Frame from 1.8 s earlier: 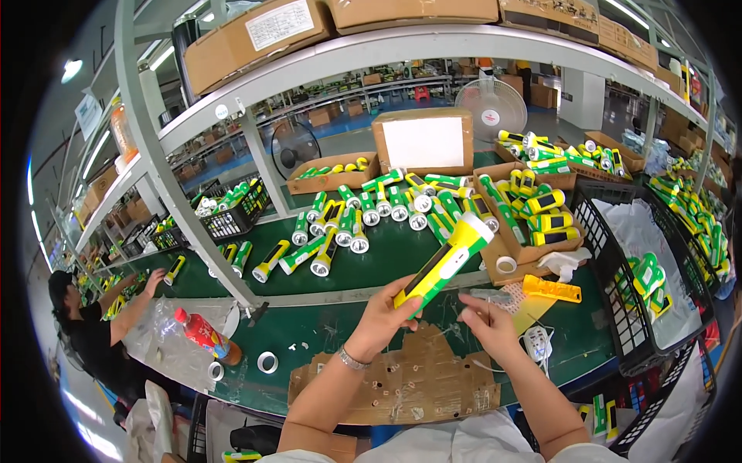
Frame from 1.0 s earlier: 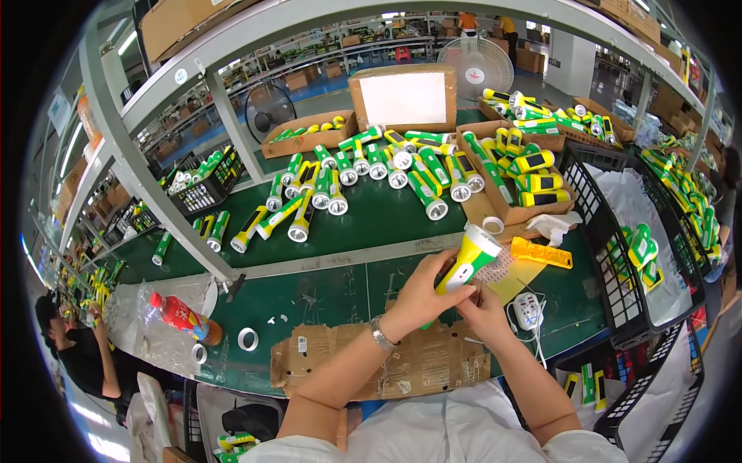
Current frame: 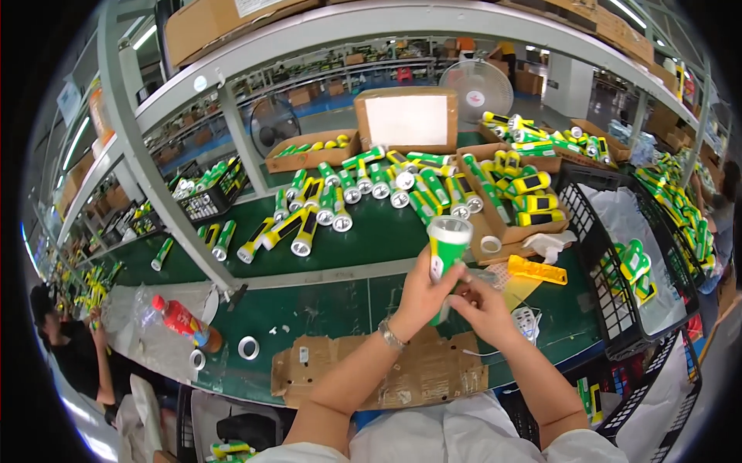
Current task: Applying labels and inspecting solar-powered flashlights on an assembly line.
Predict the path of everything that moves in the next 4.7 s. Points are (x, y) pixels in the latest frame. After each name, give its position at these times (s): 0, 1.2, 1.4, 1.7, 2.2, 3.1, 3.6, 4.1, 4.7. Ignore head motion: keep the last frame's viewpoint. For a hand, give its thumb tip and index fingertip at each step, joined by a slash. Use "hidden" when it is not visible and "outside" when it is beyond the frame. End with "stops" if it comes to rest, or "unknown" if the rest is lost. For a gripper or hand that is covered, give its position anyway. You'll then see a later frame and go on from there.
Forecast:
green and yellow solar flashlight: (446, 257) (437, 293) (435, 292) (428, 289) (430, 296) (617, 252) (618, 242) hidden hidden
green and yellow solar flashlight: (423, 207) (423, 207) (423, 207) (423, 207) (423, 207) (424, 213) (427, 234) (429, 306) (451, 315)
white charging cable: (481, 353) (481, 353) (481, 353) (481, 353) (481, 353) (481, 353) (481, 353) (470, 315) (476, 306)
thin metal pick tool: hidden (445, 322) (442, 348) (438, 362) hidden hidden (579, 283) (539, 290) (474, 298)
left hand: (457, 265)/(448, 241) (441, 269)/(444, 273) (442, 273)/(444, 274) (433, 272)/(436, 274) (434, 278)/(438, 285) (449, 232)/(422, 230) (436, 244)/(417, 218) (406, 251)/(431, 257) (438, 267)/(451, 270)
right hand: (458, 299)/(458, 278) (454, 331)/(456, 329) (448, 351)/(453, 341) (445, 353)/(451, 346) (439, 340)/(449, 333) (625, 261)/(607, 260) (602, 250)/(590, 245) (467, 334)/(471, 326) (477, 315)/(483, 312)

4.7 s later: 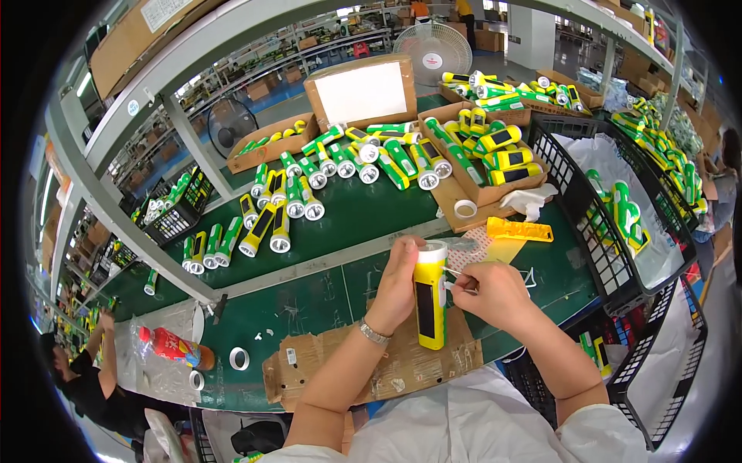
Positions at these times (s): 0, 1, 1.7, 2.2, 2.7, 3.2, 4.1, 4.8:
green and yellow solar flashlight: (430, 295) (446, 286) (443, 300) (438, 301) (414, 280) (405, 278) (411, 260) (422, 248)
white charging cable: (452, 286) (478, 276) (479, 308) stops
thin metal pick tool: (453, 272) (501, 258) hidden hidden hidden (441, 282) (426, 327) hidden
left hand: (408, 245)/(423, 245) (457, 290)/(455, 269) (459, 311)/(453, 289) (455, 315)/(439, 292) (393, 258)/(429, 259) (398, 258)/(424, 262) (414, 237)/(419, 241) (419, 227)/(429, 234)
right hand: (459, 291)/(465, 286) (475, 274)/(478, 278) (473, 247)/(463, 239) (453, 254)/(452, 256) (430, 314)/(428, 306) (452, 291)/(446, 280) (437, 323)/(436, 316) (439, 304)/(447, 294)

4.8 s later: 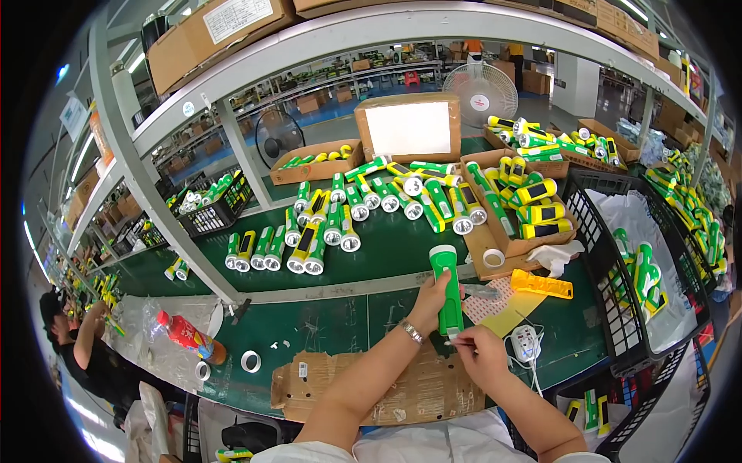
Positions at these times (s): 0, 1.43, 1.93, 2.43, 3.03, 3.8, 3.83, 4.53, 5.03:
green and yellow solar flashlight: (431, 212) (431, 212) (418, 218) (416, 221) (395, 299) (429, 346) (430, 347) stops
white charging cable: (516, 361) hidden hidden hidden (469, 338) (458, 336) stops
left hand: (448, 270)/(456, 278) (450, 210)/(445, 210) (443, 216)/(438, 218) (440, 234)/(426, 213) (420, 310)/(403, 273) (427, 303)/(435, 291) (428, 305)/(437, 292) (441, 323)/(440, 296) (445, 326)/(441, 297)

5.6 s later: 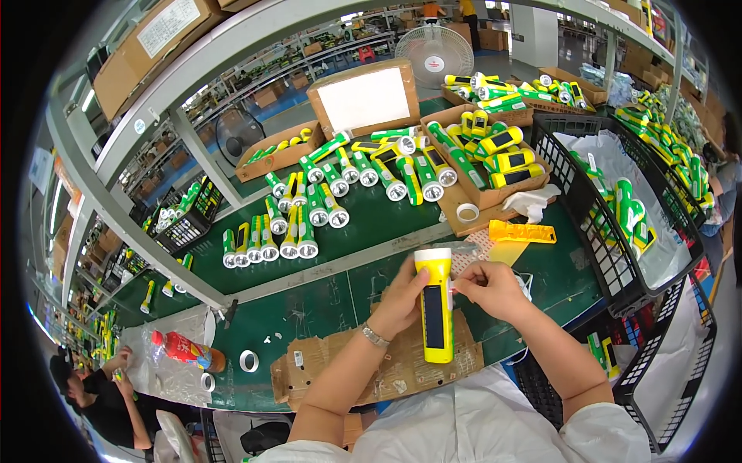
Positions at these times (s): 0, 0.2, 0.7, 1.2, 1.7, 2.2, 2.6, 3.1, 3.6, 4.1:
green and yellow solar flashlight: (436, 306) (419, 303) (411, 321) (421, 301) (420, 287) (413, 297) (414, 296) (400, 274) (398, 282) (412, 272)
white charging cable: (456, 289) (464, 290) (468, 297) (473, 305) stops
left hand: (431, 271)/(436, 257) (414, 269)/(432, 276) (450, 313)/(442, 300) (442, 289)/(428, 280) (400, 257)/(426, 255) (410, 276)/(433, 281) (416, 268)/(435, 285) (401, 249)/(408, 247) (397, 260)/(408, 262) (401, 254)/(418, 249)
right hand: (455, 288)/(460, 289) (468, 289)/(472, 291) (432, 278)/(428, 264) (454, 253)/(442, 260) (428, 326)/(428, 313) (441, 289)/(438, 273) (426, 301)/(430, 293) (433, 339)/(428, 334) (414, 344)/(414, 338) (438, 285)/(411, 310)

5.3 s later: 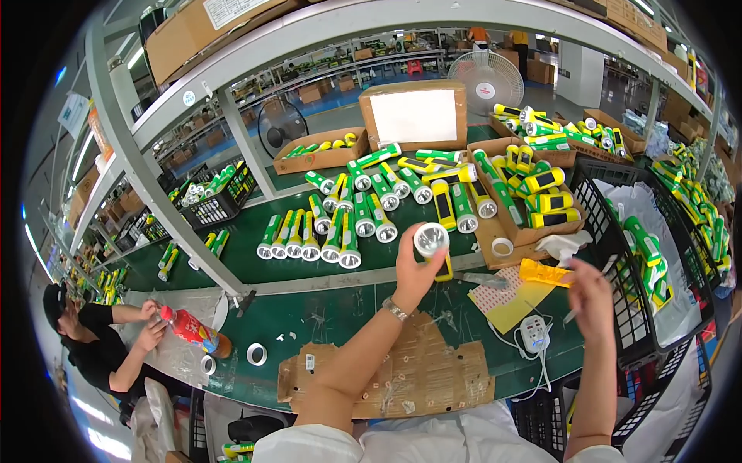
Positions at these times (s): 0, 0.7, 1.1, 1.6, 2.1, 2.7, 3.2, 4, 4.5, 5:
green and yellow solar flashlight: (435, 249) (463, 326) (473, 325) (471, 326) (447, 288) (457, 317) (444, 292) (439, 294) (476, 280) (625, 249)
white charging cable: (501, 337) (480, 317) (494, 318) (492, 314) (504, 315) (495, 347) stops
thin metal pick tool: (572, 314) (529, 308) (500, 304) hidden hidden hidden hidden hidden hidden (598, 306)
left hand: (440, 249)/(424, 226) (445, 266)/(470, 275) (471, 280)/(477, 278) (469, 275)/(479, 273) (466, 280)/(445, 248) (460, 292)/(481, 304) (452, 272)/(455, 273) (443, 273)/(450, 277) (453, 261)/(468, 254) (404, 231)/(376, 234)
right hand: (581, 270)/(571, 261) (486, 319)/(489, 320) (499, 325)/(505, 321) (491, 317)/(498, 318) (508, 315)/(511, 317) (477, 311)/(475, 294) (453, 349)/(457, 339) (444, 352)/(454, 342) (510, 304)/(482, 311) (638, 260)/(617, 264)

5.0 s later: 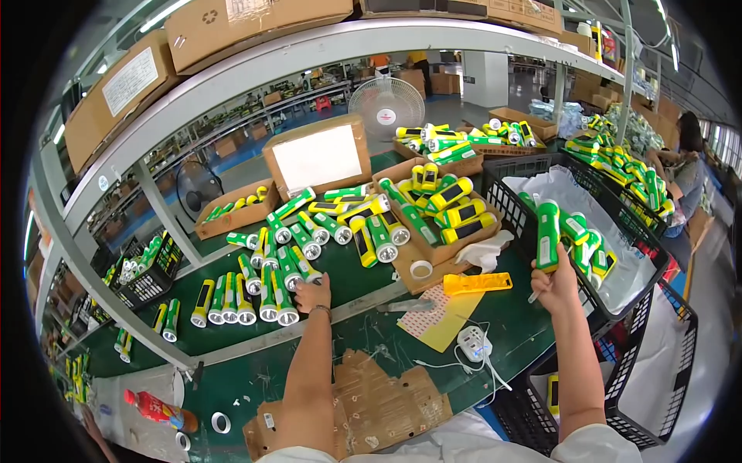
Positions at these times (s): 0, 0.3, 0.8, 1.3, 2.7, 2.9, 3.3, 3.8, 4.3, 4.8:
green and yellow solar flashlight: (547, 236) (572, 210) hidden hidden hidden hidden hidden hidden hidden hidden
green and yellow solar flashlight: (304, 265) (319, 272) (340, 311) (389, 360) (383, 345) (386, 363) (388, 348) (374, 338) (367, 340) (374, 337)
white charging cable: (438, 365) (438, 365) (438, 365) (400, 354) (407, 397) stops
thin metal pick tool: (534, 296) hidden hidden hidden hidden hidden hidden (394, 391) (394, 403) hidden
left hand: (328, 276)/(303, 284) (336, 279)/(310, 274) (331, 301)/(319, 286) (352, 308)/(381, 308) (375, 326)/(398, 328) (386, 332)/(408, 340) (389, 322)/(405, 331) (379, 314)/(384, 312) (370, 315)/(379, 317) (370, 318)/(381, 313)
right hand: (563, 243)/(542, 253) (579, 211)/(568, 213) (442, 336)/(440, 329) (413, 356)/(414, 349) (421, 347)/(420, 332) (401, 350)/(396, 339) (409, 349)/(415, 342) (404, 390)/(403, 383) (399, 394)/(400, 391) (395, 364)/(406, 357)

